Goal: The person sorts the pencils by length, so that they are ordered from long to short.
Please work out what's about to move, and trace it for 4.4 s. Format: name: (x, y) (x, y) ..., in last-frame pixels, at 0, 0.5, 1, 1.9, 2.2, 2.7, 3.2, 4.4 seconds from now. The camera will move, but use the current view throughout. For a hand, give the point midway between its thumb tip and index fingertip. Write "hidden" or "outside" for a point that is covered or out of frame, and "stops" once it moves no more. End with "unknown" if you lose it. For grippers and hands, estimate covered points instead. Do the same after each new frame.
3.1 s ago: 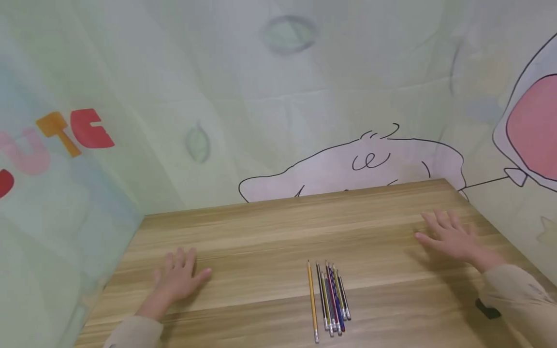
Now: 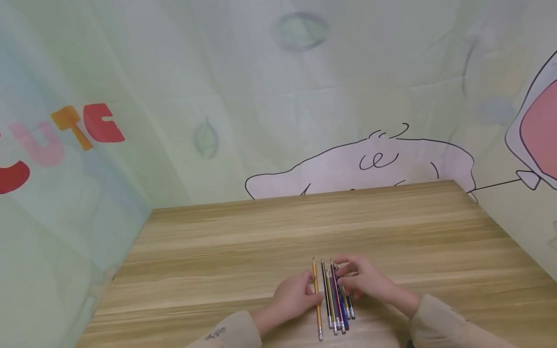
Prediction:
right hand: (324, 269) (322, 271) (319, 271) (314, 273) (315, 271) (315, 270) (319, 277) (316, 277)

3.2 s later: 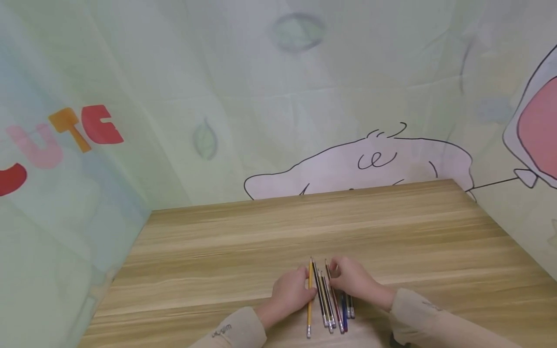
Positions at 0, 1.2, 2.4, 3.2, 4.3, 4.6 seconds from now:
yellow pencil: (310, 296) (309, 295) (309, 291) (311, 263) (318, 254) (318, 252)
red striped pencil: (334, 295) (334, 295) (336, 289) (332, 262) (327, 256) (328, 254)
left hand: (303, 283) (301, 282) (298, 272) (303, 256) (309, 247) (309, 245)
right hand: (318, 276) (315, 277) (318, 275) (316, 249) (313, 244) (313, 242)

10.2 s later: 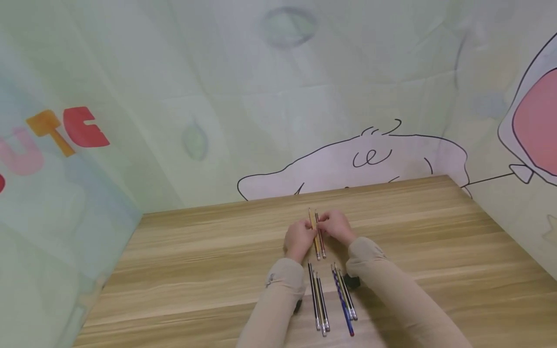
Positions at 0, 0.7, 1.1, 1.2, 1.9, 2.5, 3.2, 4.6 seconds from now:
left hand: (304, 227) (304, 228) (304, 228) (304, 228) (303, 227) (302, 227) (296, 226) (301, 266)
right hand: (307, 223) (306, 223) (307, 223) (307, 223) (306, 222) (307, 223) (313, 221) (324, 267)

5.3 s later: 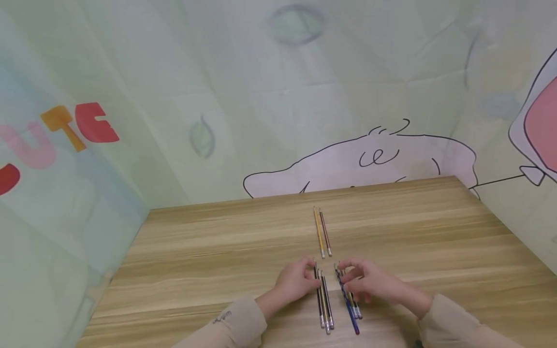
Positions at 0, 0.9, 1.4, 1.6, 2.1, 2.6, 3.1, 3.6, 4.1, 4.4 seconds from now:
black pencil: (319, 293) (314, 292) (314, 293) (311, 292) (310, 292) (309, 292) (308, 291) (311, 283) (316, 272) (319, 266)
blue patterned pencil: (347, 301) (346, 305) (345, 306) (344, 306) (344, 306) (345, 305) (344, 301) (341, 285) (336, 266) (333, 263)
left hand: (307, 273) (303, 274) (306, 275) (305, 275) (304, 276) (302, 277) (302, 278) (305, 271) (308, 256) (310, 251)
right hand: (329, 275) (327, 284) (323, 286) (321, 289) (321, 292) (322, 290) (322, 289) (322, 273) (321, 255) (319, 252)

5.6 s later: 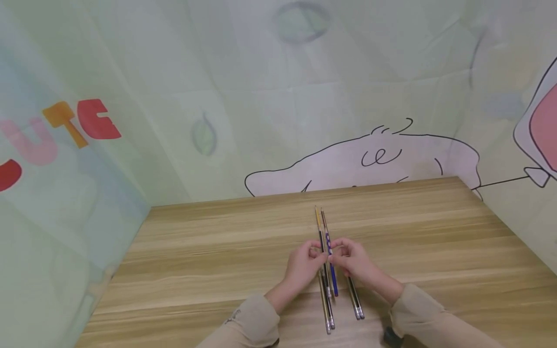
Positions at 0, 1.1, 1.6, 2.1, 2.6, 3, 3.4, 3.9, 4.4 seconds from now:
black pencil: (325, 263) (330, 256) (334, 245) (337, 237) (336, 232) stops
blue patterned pencil: (332, 264) (339, 255) (349, 246) (352, 244) (355, 244) stops
left hand: (315, 250) (319, 242) (324, 233) (325, 224) (325, 221) stops
right hand: (317, 253) (324, 244) (334, 235) (339, 233) (341, 233) stops

